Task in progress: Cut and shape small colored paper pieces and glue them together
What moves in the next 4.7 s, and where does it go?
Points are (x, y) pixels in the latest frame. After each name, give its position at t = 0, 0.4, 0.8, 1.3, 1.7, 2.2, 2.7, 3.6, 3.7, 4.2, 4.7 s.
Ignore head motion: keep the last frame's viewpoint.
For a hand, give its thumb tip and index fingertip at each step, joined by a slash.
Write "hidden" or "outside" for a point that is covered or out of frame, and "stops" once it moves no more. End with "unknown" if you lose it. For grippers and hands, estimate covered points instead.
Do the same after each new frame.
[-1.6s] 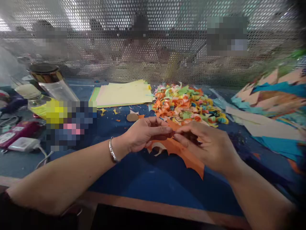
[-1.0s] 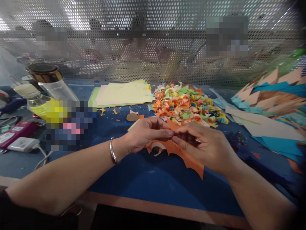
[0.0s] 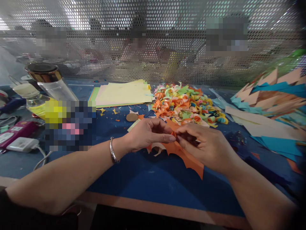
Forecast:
small orange paper piece: (174, 135) (174, 135) (172, 134) (173, 136) (172, 138) (172, 138) (171, 139) (170, 146) (170, 145) (174, 133) (174, 135)
left hand: (179, 144)/(170, 135) (176, 139)/(173, 135) (172, 140)/(169, 137) (167, 140)/(170, 140) (172, 142)/(169, 139) (176, 144)/(169, 139) (173, 133)/(165, 134) (173, 139)/(167, 142) (172, 138)/(167, 140) (176, 131)/(168, 126) (176, 136)/(168, 128)
right hand: (178, 136)/(176, 139) (179, 136)/(177, 139) (177, 137)/(177, 141) (178, 137)/(177, 143) (178, 138)/(176, 143) (177, 139)/(176, 143) (177, 139)/(176, 143) (173, 149)/(172, 148) (172, 149)/(169, 147) (173, 138)/(173, 136) (172, 138)/(172, 137)

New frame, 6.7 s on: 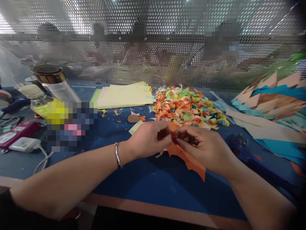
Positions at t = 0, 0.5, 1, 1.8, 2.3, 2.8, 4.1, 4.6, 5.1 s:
left hand: (168, 138)/(167, 140) (170, 135)/(170, 137) (167, 134)/(171, 134) (170, 140)/(171, 138) (166, 139)/(168, 139) (171, 139)/(168, 140) (176, 137)/(168, 135) (173, 138)/(167, 136) (169, 138)/(166, 139)
right hand: (174, 138)/(174, 141) (174, 138)/(173, 140) (176, 138)/(173, 137) (177, 137)/(175, 139) (173, 139)/(173, 140) (173, 139)/(173, 141) (179, 133)/(175, 132) (180, 132)/(175, 131) (176, 134)/(173, 134)

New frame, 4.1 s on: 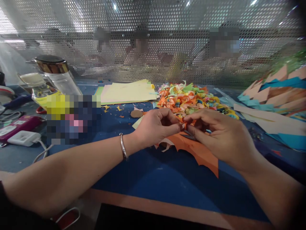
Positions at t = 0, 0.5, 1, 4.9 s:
left hand: (184, 129)/(174, 127) (180, 130)/(174, 128) (175, 132)/(173, 133) (176, 133)/(179, 137)

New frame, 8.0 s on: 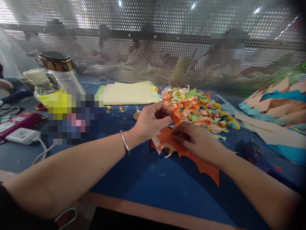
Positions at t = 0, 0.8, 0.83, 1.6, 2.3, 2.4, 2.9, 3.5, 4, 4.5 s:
small orange paper piece: (175, 119) (176, 124) (176, 124) (175, 128) (176, 129) (176, 129) (180, 129) (181, 130) (182, 130) (181, 127)
left hand: (173, 122)/(169, 116) (170, 125)/(170, 121) (170, 125)/(170, 121) (169, 130)/(170, 127) (170, 131)/(171, 128) (170, 131)/(171, 128) (171, 133)/(173, 130) (173, 136)/(176, 134) (173, 136)/(176, 136) (171, 133)/(175, 133)
right hand: (174, 135)/(174, 138) (180, 137)/(176, 140) (180, 137)/(176, 140) (180, 138)/(179, 140) (183, 136)/(183, 139) (184, 135)/(184, 138) (189, 132)/(186, 133) (187, 132)/(187, 133) (187, 132)/(187, 135) (184, 131)/(184, 128)

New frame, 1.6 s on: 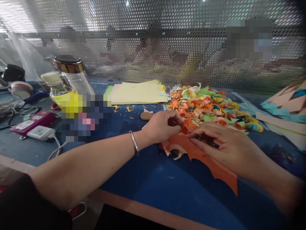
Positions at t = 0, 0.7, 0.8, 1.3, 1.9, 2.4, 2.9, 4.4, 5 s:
small orange paper piece: (185, 128) (186, 129) (187, 129) (190, 129) (192, 130) (193, 130) (192, 128) (189, 132) (186, 119)
left hand: (179, 131)/(180, 128) (179, 131)/(181, 128) (179, 131)/(181, 128) (181, 134)/(183, 131) (183, 137)/(186, 135) (183, 136)/(187, 136) (181, 134)/(185, 133) (181, 137)/(182, 137) (180, 127)/(181, 125)
right hand: (191, 139)/(190, 142) (194, 137)/(195, 141) (196, 137)/(195, 139) (201, 133)/(198, 134) (199, 132)/(198, 134) (199, 133)/(199, 136) (196, 132)/(195, 128) (191, 133)/(194, 133) (196, 131)/(196, 130)

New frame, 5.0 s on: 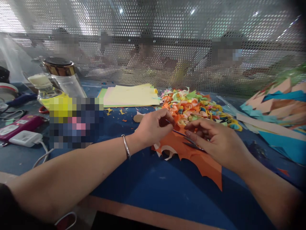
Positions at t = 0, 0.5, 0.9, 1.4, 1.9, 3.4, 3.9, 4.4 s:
small orange paper piece: (175, 121) (184, 123) (179, 120) (144, 101) hidden (158, 123) (169, 113) (183, 119)
left hand: (170, 129)/(171, 127) (188, 126)/(175, 121) (180, 121)/(172, 117) (141, 104)/(141, 103) (140, 110)/(141, 109) (154, 123)/(157, 122) (166, 116)/(167, 112) (177, 120)/(177, 116)
right hand: (184, 132)/(185, 132) (179, 133)/(182, 129) (177, 134)/(180, 140) (191, 126)/(191, 136) (191, 128)/(198, 142) (201, 123)/(204, 135) (193, 124)/(193, 127) (184, 130)/(181, 124)

